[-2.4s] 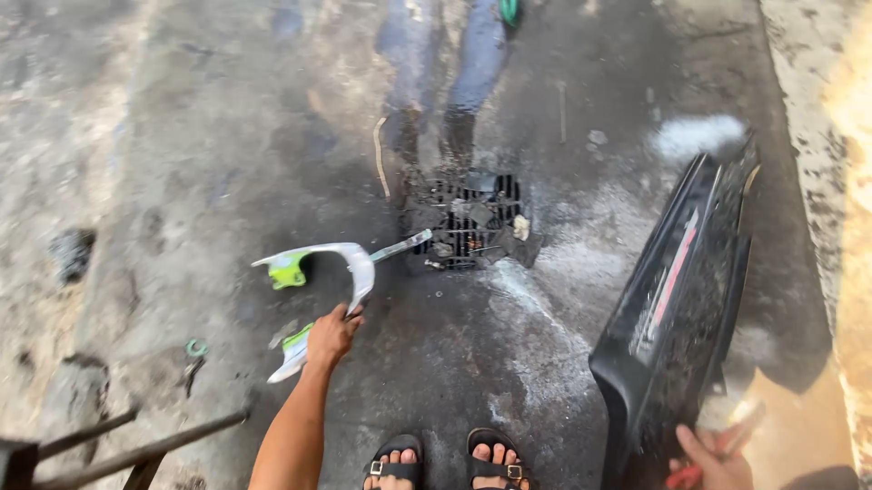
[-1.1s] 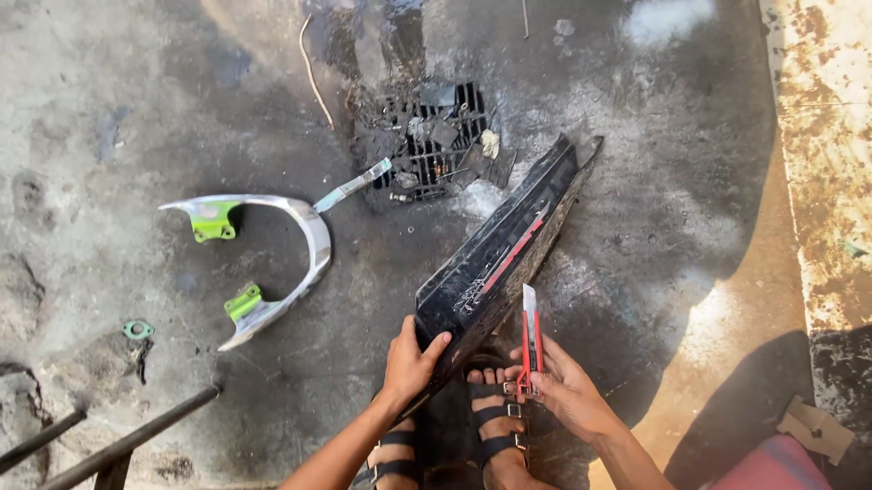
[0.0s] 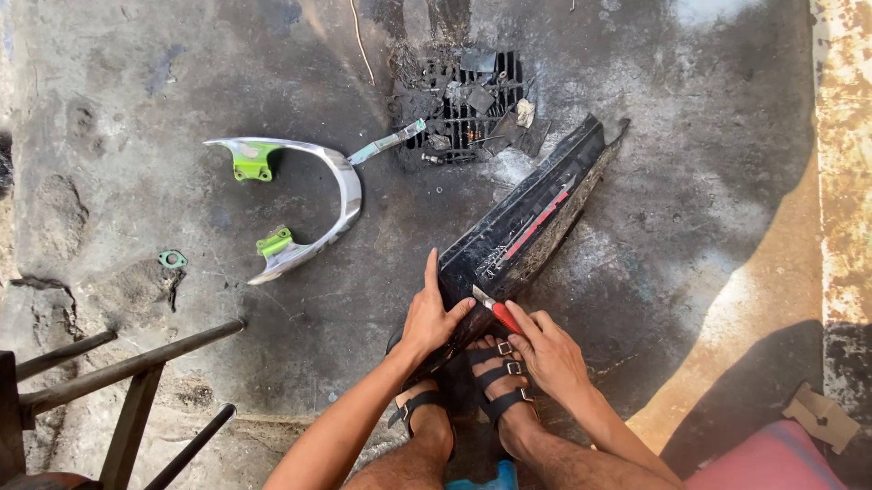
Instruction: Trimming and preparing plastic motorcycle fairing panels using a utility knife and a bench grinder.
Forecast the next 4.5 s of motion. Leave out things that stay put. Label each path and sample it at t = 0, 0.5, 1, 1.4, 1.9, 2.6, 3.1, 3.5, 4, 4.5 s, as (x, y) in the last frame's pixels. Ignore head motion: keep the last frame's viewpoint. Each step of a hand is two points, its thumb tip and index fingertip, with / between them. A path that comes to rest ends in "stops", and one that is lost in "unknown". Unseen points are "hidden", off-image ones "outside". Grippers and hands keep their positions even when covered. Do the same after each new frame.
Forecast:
black fairing panel with red stripe: (497, 259) (500, 249) (506, 254) (513, 253) (514, 255) (460, 215) (479, 228) (483, 243) stops
red utility knife: (501, 313) (511, 304) (535, 302) (566, 304) (552, 314) (515, 287) (519, 280) (499, 297) (499, 294) (498, 290)
left hand: (467, 303)/(428, 250) (481, 311)/(450, 245) (480, 286)/(452, 251) (488, 301)/(469, 239) (499, 297)/(475, 242) (441, 248)/(424, 209) (461, 259)/(445, 226) (469, 285)/(450, 227) (492, 297)/(454, 216) (492, 292)/(451, 216)
right hand: (514, 338)/(510, 305) (526, 327)/(516, 297) (532, 318)/(534, 285) (546, 302)/(545, 290) (535, 328)/(538, 285) (517, 301)/(514, 272) (523, 296)/(521, 269) (508, 319)/(500, 293) (507, 311)/(499, 290) (504, 304)/(496, 287)

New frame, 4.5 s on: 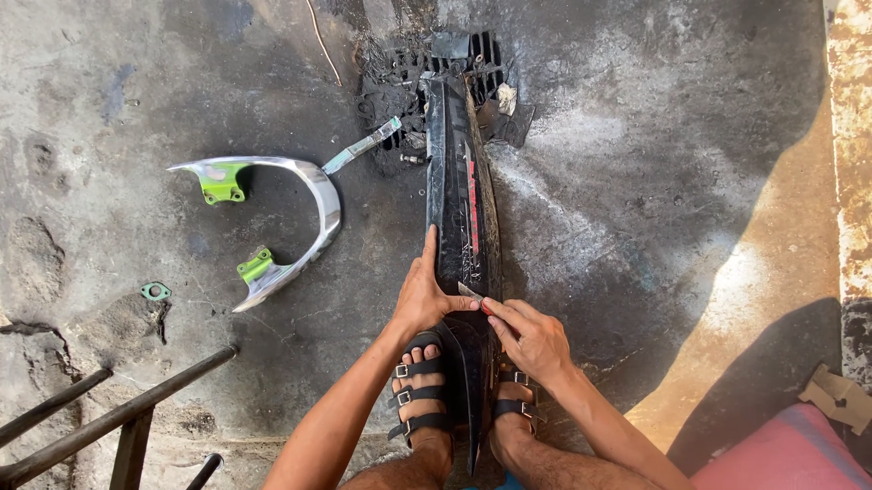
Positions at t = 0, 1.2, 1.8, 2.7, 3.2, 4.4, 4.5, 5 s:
left hand: (479, 306)/(430, 227) (478, 320)/(431, 234) (479, 329)/(435, 247) (475, 326)/(430, 251) (472, 298)/(425, 251) (479, 323)/(431, 255) stops
right hand: (493, 320)/(483, 302) (501, 316)/(493, 296) (495, 332)/(485, 315) (492, 326)/(485, 317) (492, 307)/(485, 296) (488, 326)/(483, 315) stops

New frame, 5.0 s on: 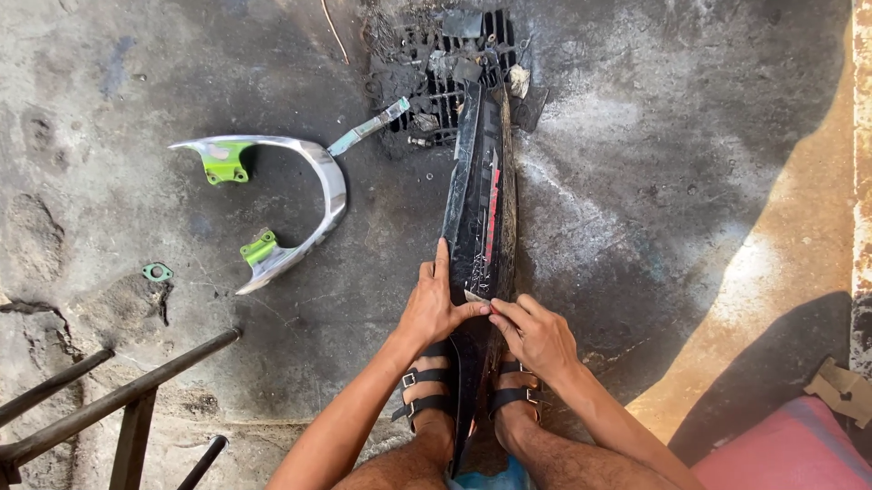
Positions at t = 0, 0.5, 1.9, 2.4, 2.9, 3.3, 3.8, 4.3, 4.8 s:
red utility knife: (490, 306) (491, 295) (489, 312) (488, 304) (487, 286) (487, 282) (503, 237) (493, 317) (495, 309)
left hand: (489, 310)/(438, 241) (491, 297)/(437, 243) (483, 317)/(430, 248) (484, 307)/(430, 246) (482, 290)/(428, 263) (481, 284)/(428, 270) (483, 307)/(428, 261) (484, 330)/(427, 246) (490, 311)/(429, 245)
right hand: (496, 318)/(493, 306) (494, 306)/(494, 295) (495, 322)/(493, 311) (493, 313)/(492, 305) (492, 295)/(493, 287) (493, 291)/(494, 283) (504, 246)/(505, 237) (497, 329)/(494, 312) (498, 318)/(494, 304)

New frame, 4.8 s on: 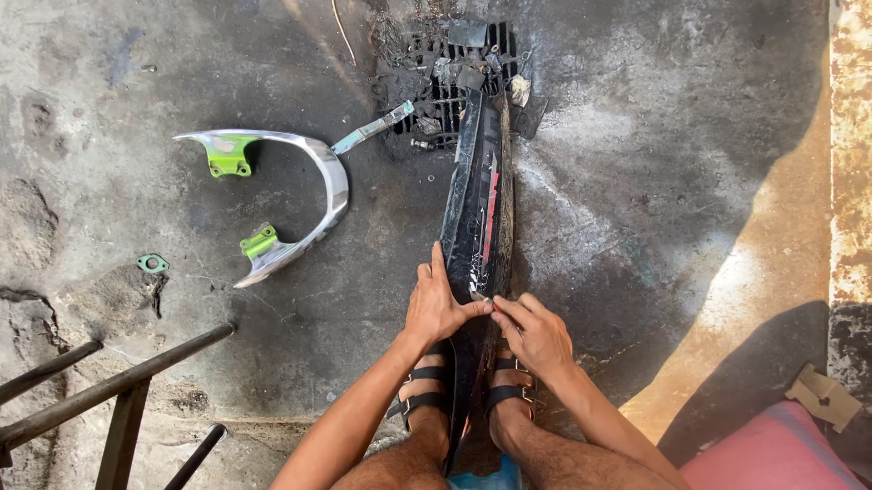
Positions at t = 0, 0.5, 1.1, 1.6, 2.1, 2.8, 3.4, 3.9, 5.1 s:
red utility knife: (495, 308) (488, 313) (490, 310) (491, 291) (487, 316) (491, 319) (489, 293) (490, 282) (523, 298)
left hand: (490, 310)/(431, 244) (486, 320)/(431, 251) (487, 316)/(431, 248) (486, 292)/(429, 248) (482, 322)/(429, 250) (485, 321)/(432, 248) (488, 295)/(429, 246) (485, 283)/(428, 270) (498, 308)/(440, 247)
right hand: (498, 316)/(495, 302) (492, 324)/(488, 309) (494, 321)/(490, 308) (493, 300)/(490, 288) (490, 326)/(487, 312) (492, 327)/(488, 313) (493, 303)/(491, 289) (492, 290)/(490, 278) (520, 306)/(524, 287)

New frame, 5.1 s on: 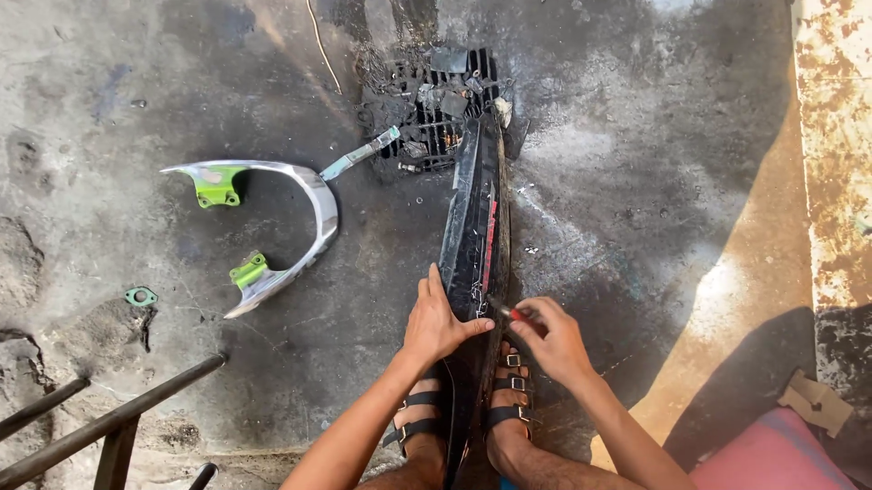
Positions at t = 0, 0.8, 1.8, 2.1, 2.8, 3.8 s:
red utility knife: (515, 316) (495, 310) (496, 290) (498, 275) (515, 303) (519, 326)
left hand: (490, 327)/(431, 269) (488, 316)/(438, 254) (492, 293)/(439, 249) (488, 285)/(439, 253) (486, 332)/(438, 253) (456, 287)/(436, 262)
right hand: (512, 325)/(515, 305) (501, 317)/(497, 307) (503, 299)/(499, 291) (503, 277)/(497, 271) (508, 309)/(505, 300) (518, 325)/(504, 303)

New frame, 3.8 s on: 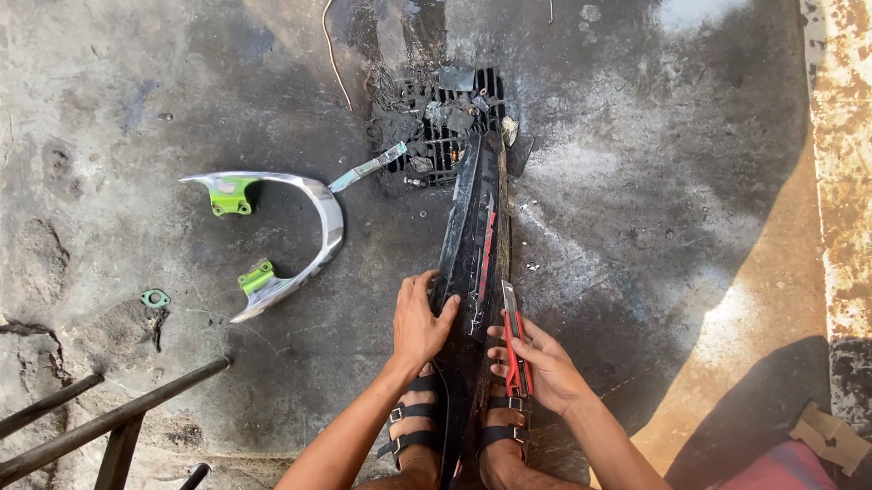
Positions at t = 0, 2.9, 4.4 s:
red utility knife: (515, 340) outside outside
left hand: (453, 300)/(434, 273) outside outside
right hand: (513, 340)/(501, 317) outside outside

